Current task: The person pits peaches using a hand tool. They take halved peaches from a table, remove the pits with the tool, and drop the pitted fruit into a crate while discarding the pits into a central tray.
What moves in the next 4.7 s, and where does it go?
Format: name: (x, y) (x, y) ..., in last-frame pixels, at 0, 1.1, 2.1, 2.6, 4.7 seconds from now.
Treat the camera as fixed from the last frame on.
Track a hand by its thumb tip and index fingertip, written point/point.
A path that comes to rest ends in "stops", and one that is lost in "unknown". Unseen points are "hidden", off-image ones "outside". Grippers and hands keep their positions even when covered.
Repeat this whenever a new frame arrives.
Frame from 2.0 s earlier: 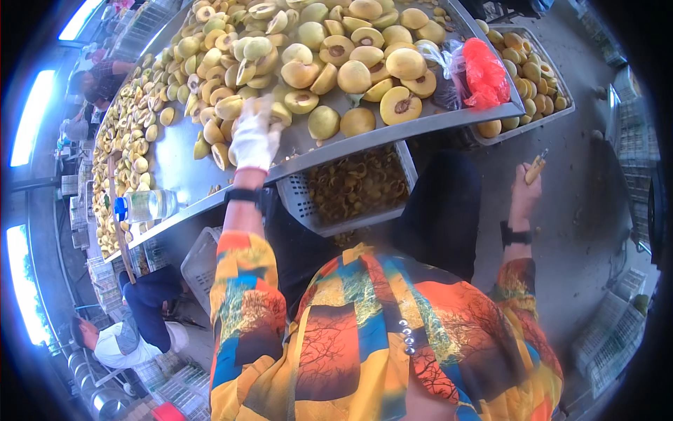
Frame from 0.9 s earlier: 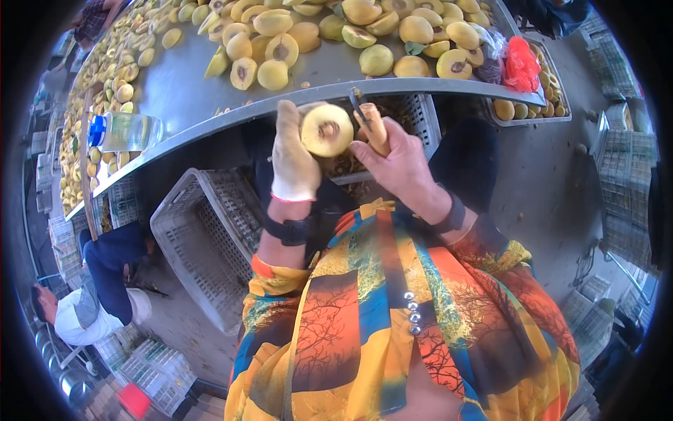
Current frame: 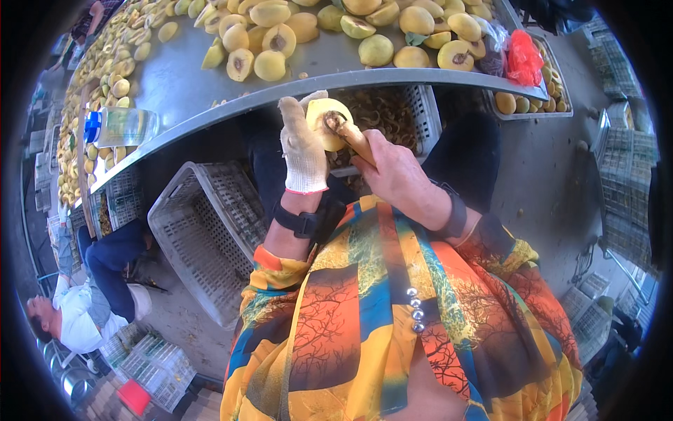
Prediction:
wooden-handled pitting tool: (353, 137) (350, 152) (349, 152) (347, 145) (333, 159)
yellow peach half: (328, 123) (345, 128) (350, 128) (344, 119) (344, 139)
left hand: (278, 103)/(324, 97) (317, 95)/(340, 105) (330, 96)/(343, 105) (318, 86)/(344, 98) (315, 124)/(342, 128)
right hand: (356, 162)/(368, 149) (346, 180)/(349, 177) (344, 182)/(350, 180) (348, 179)/(348, 174) (347, 168)/(343, 147)

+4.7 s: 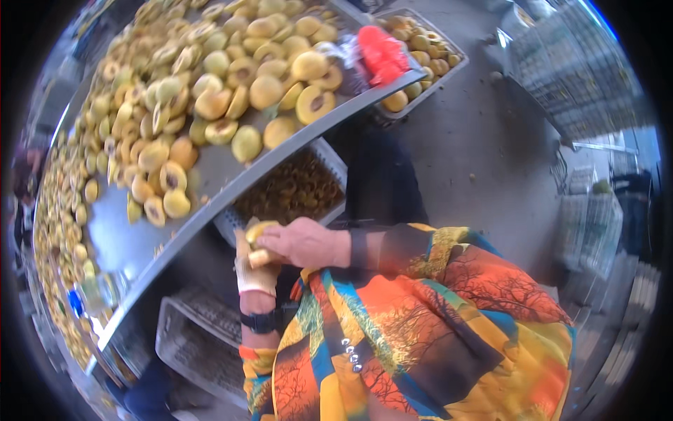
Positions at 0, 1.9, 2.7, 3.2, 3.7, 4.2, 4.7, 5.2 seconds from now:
wooden-handled pitting tool: (260, 257) (431, 78) (365, 100) (256, 182) (264, 217) (272, 231) (262, 240) (253, 253)
yellow peach half: (261, 233) (428, 64) hidden hidden hidden hidden hidden hidden
yellow peach half: (177, 204) (177, 204) (170, 198) (245, 213) (243, 215) (250, 222) (251, 218) (260, 226)
left hand: (234, 231)/(257, 221) (222, 172)/(233, 167) (173, 194)/(162, 188) (205, 207)/(233, 187) (212, 212)/(229, 198) (225, 202)/(243, 198) (217, 204)/(243, 199) (217, 226)/(258, 214)
right hand: (275, 257)/(262, 243) (417, 83)/(422, 80) (350, 113)/(349, 104) (252, 209)/(248, 185) (272, 236)/(281, 222) (273, 253)/(275, 240) (268, 252)/(276, 262) (273, 253)/(267, 239)

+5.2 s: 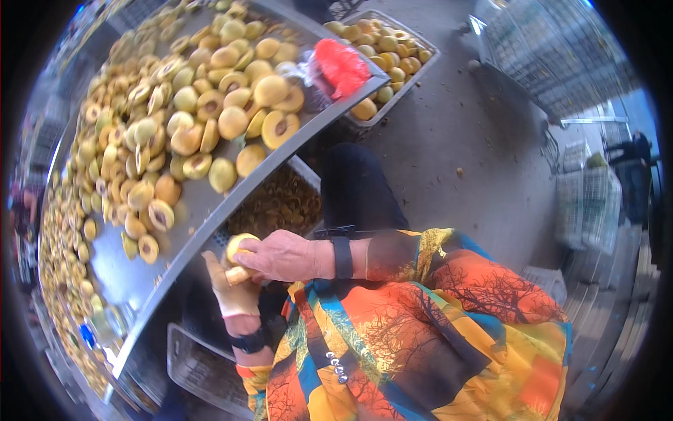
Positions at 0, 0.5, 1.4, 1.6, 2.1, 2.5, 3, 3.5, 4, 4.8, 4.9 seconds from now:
wooden-handled pitting tool: (238, 275) (419, 97) (385, 90) (308, 160) (267, 159) (249, 216) (248, 241) (249, 250) (253, 256) (256, 261) (254, 263)
yellow peach half: (242, 248) (396, 100) hidden hidden hidden hidden hidden hidden hidden hidden hidden
yellow peach half: (161, 215) (161, 215) (153, 214) (155, 213) (242, 179) (227, 229) (218, 245) (219, 251) (237, 240) (250, 239) (249, 242)
left hand: (204, 251)/(241, 237) (179, 235)/(216, 218) (170, 218)/(141, 215) (164, 218)/(149, 211) (240, 200)/(225, 163) (189, 229)/(214, 207) (191, 248)/(204, 223) (187, 238)/(219, 222) (215, 228)/(228, 224) (227, 223)/(240, 221) (225, 224)/(239, 220)
right hand: (256, 273)/(249, 261) (399, 94)/(399, 103) (368, 97)/(366, 98) (300, 174)/(301, 161) (247, 178)/(243, 169) (251, 234)/(253, 211) (255, 261)/(261, 246) (258, 269)/(263, 256) (258, 282)/(262, 275) stops

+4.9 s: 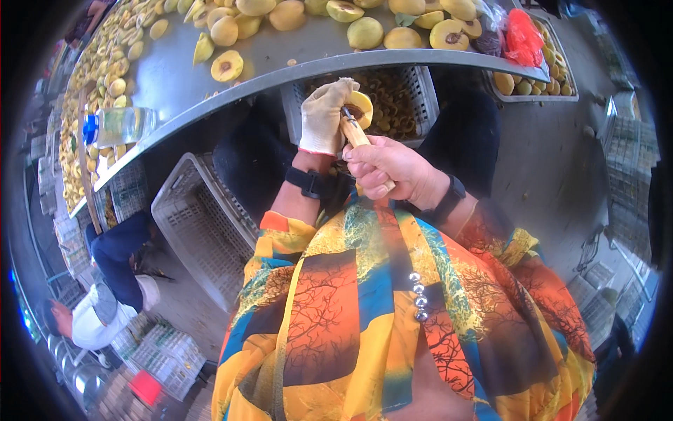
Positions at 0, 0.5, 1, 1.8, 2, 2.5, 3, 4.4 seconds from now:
wooden-handled pitting tool: (354, 133) (373, 111) (340, 128) (358, 126) (353, 139) (357, 58) (342, 99) (340, 112)
yellow peach half: (356, 111) (311, 114) (330, 111) hidden hidden hidden hidden hidden
yellow peach half: (226, 66) (226, 66) (226, 66) (226, 66) (229, 65) (315, 81) (313, 104) (285, 126)
left hand: (343, 79)/(355, 86) (275, 100)/(304, 97) (297, 91)/(317, 90) (167, 165)/(153, 170) (227, 74)/(203, 65) (322, 98)/(305, 49) (283, 87)/(304, 79) (267, 100)/(279, 94)
right hand: (348, 156)/(352, 154) (368, 131)/(381, 124) (341, 150)/(349, 143) (362, 143)/(370, 132) (355, 156)/(360, 142) (344, 77)/(342, 83) (333, 123)/(356, 112) (336, 139)/(347, 127)

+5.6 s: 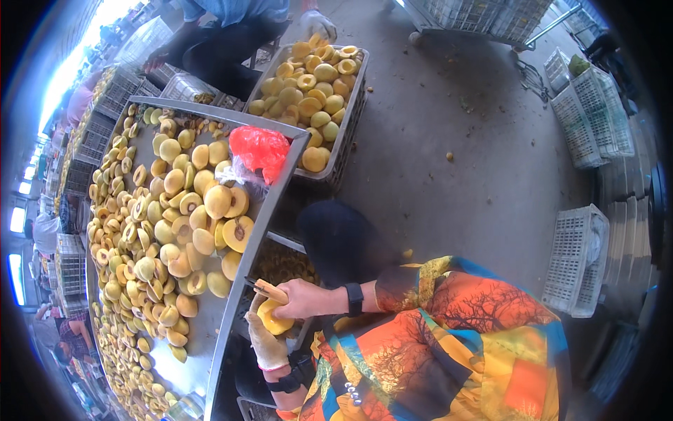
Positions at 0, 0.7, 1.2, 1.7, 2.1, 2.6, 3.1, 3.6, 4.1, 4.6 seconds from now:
wooden-handled pitting tool: (270, 292) (277, 327) (315, 207) (374, 89) (381, 81) (383, 147) (319, 233) (236, 320) (255, 308) (257, 326)
yellow peach half: (274, 316) (267, 313) (294, 245) (349, 97) (340, 89) hidden hidden hidden hidden hidden
yellow peach half with a green leaf: (203, 241) (203, 241) (203, 241) (203, 241) (203, 241) (203, 241) (205, 239) (249, 341) (271, 350) (256, 346)
left hand: (243, 317)/(263, 296) (246, 306)/(269, 299) (276, 285)/(287, 266) (255, 298)/(269, 291) (256, 290)/(267, 287) (206, 301)/(217, 297) (208, 251)/(206, 228) (244, 356)/(234, 319) (237, 353)/(263, 331) (237, 366)/(239, 339)
right hand: (274, 317)/(277, 307) (285, 322)/(274, 314) (308, 228)/(306, 224) (357, 89)/(360, 97) (370, 86)/(380, 85) (365, 156)/(365, 157) (308, 253)/(308, 248) (243, 339)/(228, 320) (261, 331)/(260, 317) (255, 346)/(260, 335)

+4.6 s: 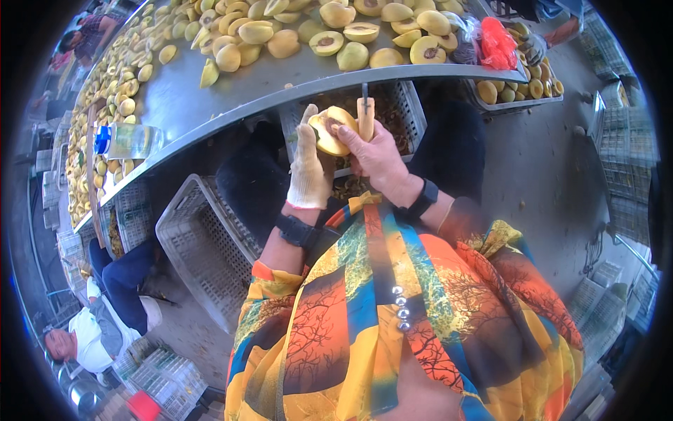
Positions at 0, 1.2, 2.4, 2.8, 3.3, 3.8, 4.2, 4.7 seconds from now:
wooden-handled pitting tool: (365, 116) (337, 152) (347, 145) (340, 155) (339, 143) (366, 124) (334, 135) (325, 146)
yellow peach half with a green leaf: (332, 131) (323, 139) (343, 124) (344, 131) (339, 120) (309, 135) (312, 119) (320, 118)
left hand: (293, 125)/(319, 109) (304, 118)/(318, 114) (323, 98)/(338, 103) (332, 98)/(350, 111) (316, 95)/(346, 110) (279, 122)/(309, 122) (279, 98)/(300, 99) (288, 91)/(323, 99)
right hand: (341, 127)/(345, 127) (341, 179)/(344, 171) (339, 175)/(343, 172) (335, 184)/(340, 182) (337, 170)/(337, 167) (359, 148)/(364, 149) (334, 157)/(340, 153) (330, 176)/(324, 176)

